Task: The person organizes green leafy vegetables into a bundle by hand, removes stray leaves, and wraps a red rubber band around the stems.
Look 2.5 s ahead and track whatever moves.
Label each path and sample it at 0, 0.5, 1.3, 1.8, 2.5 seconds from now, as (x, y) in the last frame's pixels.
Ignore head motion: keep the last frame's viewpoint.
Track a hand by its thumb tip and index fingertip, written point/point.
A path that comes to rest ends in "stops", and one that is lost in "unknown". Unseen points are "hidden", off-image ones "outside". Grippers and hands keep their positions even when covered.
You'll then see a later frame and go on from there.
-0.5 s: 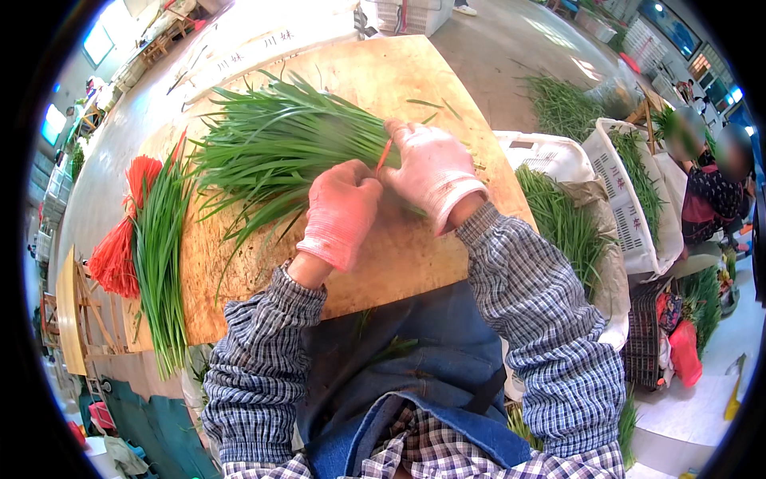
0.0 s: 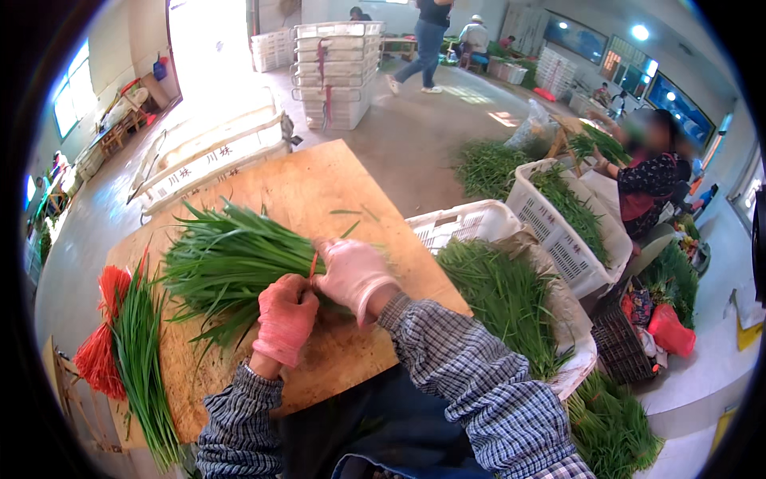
bundle of green chives: (254, 260) (256, 269) (255, 274) stops
red band: (314, 265) (309, 271) (305, 287) (314, 275) (319, 297)
left hand: (312, 293)/(313, 290) (304, 297)/(310, 297) (298, 297)/(299, 309) (309, 309)/(311, 312) (312, 316)/(316, 321)
right hand: (321, 275)/(330, 249) (319, 278)/(321, 246) (319, 282)/(315, 247) (333, 299)/(323, 224) (330, 290)/(325, 238)

